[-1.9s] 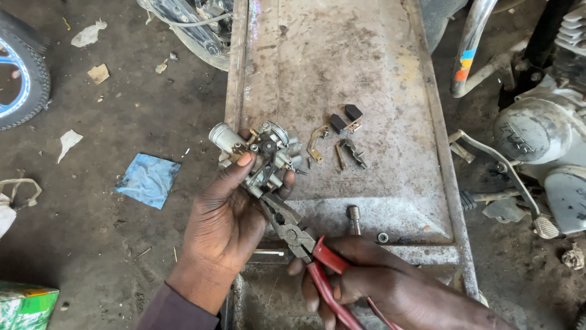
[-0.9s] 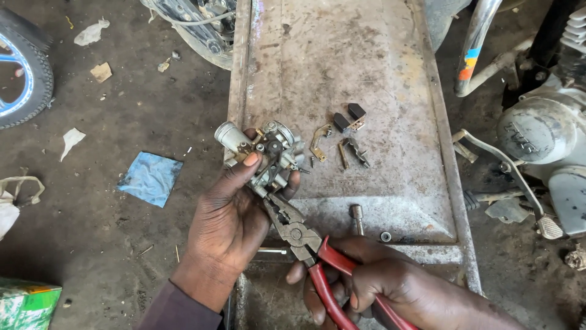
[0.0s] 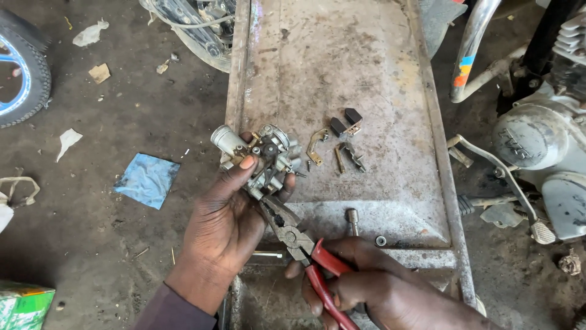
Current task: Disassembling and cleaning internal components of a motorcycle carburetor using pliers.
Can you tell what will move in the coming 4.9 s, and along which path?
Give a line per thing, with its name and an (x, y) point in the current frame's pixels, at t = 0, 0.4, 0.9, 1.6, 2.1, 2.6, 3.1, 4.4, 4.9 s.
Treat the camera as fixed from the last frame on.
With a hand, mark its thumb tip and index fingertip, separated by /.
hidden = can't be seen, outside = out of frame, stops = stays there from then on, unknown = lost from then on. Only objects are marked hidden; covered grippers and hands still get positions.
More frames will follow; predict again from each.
red-handled pliers: (309, 253) (311, 249) (314, 250) (316, 250) (312, 252) (320, 245) (314, 250) stops
right hand: (328, 302)/(290, 282) (333, 294)/(315, 291) (336, 292)/(326, 282) (317, 288)/(312, 296) (329, 295)/(311, 297) (319, 282)/(315, 285) (342, 295)/(295, 273) (332, 294)/(300, 274) (334, 297)/(314, 281)

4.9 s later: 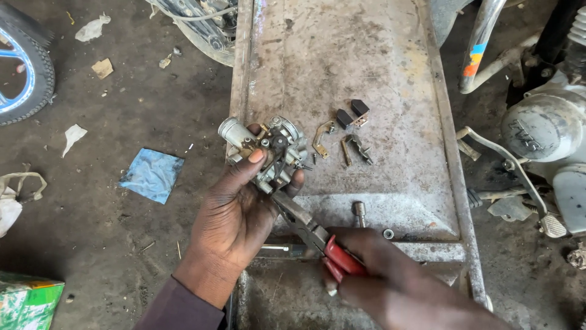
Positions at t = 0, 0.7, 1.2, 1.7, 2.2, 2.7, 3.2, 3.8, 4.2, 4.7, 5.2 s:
right hand: (341, 291)/(320, 275) (340, 290)/(309, 266) (334, 291)/(295, 276) (344, 289)/(317, 283) (342, 297)/(310, 274) (367, 299)/(292, 271) (335, 286)/(320, 285) (342, 273)/(337, 278) (336, 290)/(305, 284) (331, 278)/(314, 283) (337, 276)/(309, 244)

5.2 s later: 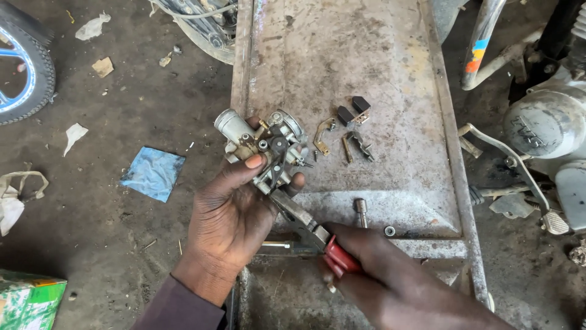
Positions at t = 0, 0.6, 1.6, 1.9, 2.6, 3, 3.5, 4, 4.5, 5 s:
right hand: (338, 274)/(310, 241) (369, 293)/(297, 268) (346, 271)/(329, 268) (334, 289)/(316, 290) (365, 293)/(291, 263) (339, 281)/(316, 282) (357, 288)/(292, 260) (340, 282)/(310, 280) (354, 288)/(290, 256) (343, 283)/(313, 280)

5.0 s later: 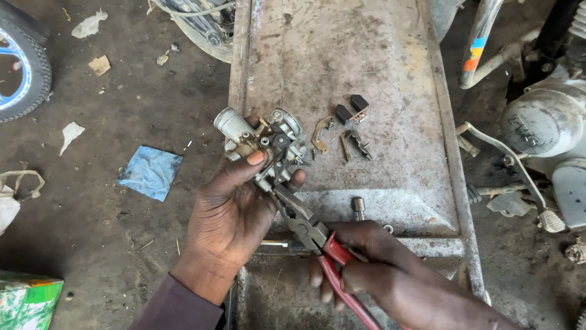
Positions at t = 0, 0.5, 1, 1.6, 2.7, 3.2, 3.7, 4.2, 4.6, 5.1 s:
right hand: (343, 282)/(312, 280) (363, 288)/(292, 254) (358, 286)/(292, 255) (355, 284)/(315, 285) (336, 260)/(332, 269) (358, 289)/(324, 285) (347, 276)/(318, 274) (353, 285)/(324, 284) (352, 285)/(320, 276) (339, 267)/(308, 235)

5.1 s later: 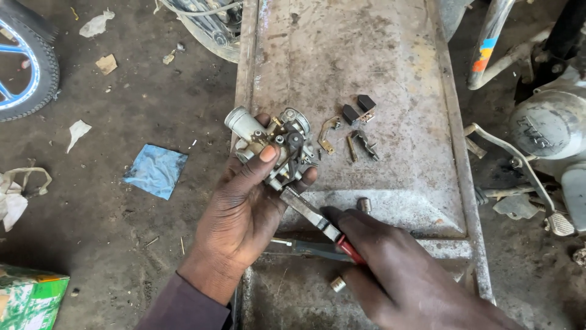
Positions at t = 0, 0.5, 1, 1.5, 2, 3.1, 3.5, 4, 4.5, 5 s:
red-handled pliers: (337, 237) (333, 247) (330, 246) (331, 248) (328, 250) (332, 248) (335, 240) (334, 247) (332, 248) (332, 244)
left hand: (273, 154)/(272, 120) (271, 151)/(271, 118) (269, 152)/(271, 123) (272, 153)/(270, 120) (270, 152)/(270, 119) (260, 143)/(277, 118) (265, 148)/(275, 120) (262, 142)/(276, 119) stops
right hand: (347, 267)/(316, 235) (369, 284)/(301, 252) (356, 289)/(320, 284) (370, 286)/(298, 256) (354, 297)/(306, 269) (372, 288)/(296, 255) (340, 272)/(319, 263) (374, 286)/(298, 256) (369, 289)/(297, 251) (356, 285)/(322, 280)

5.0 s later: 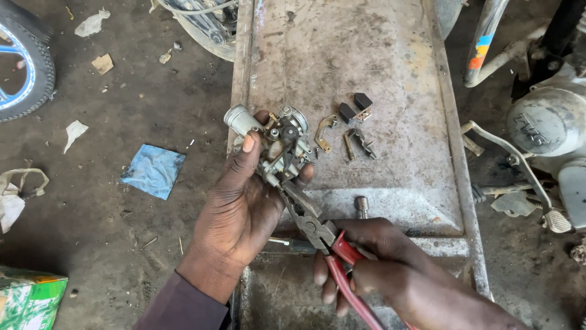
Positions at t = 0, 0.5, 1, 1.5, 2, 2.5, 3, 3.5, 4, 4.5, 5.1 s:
right hand: (353, 285)/(318, 279) (352, 286)/(328, 284) (366, 283)/(297, 250) (349, 282)/(324, 275) (374, 281)/(295, 251) (366, 287)/(322, 284) (351, 269)/(326, 256) (362, 282)/(322, 279) (360, 287)/(322, 288) (347, 284)/(314, 268) (343, 270)/(304, 217)

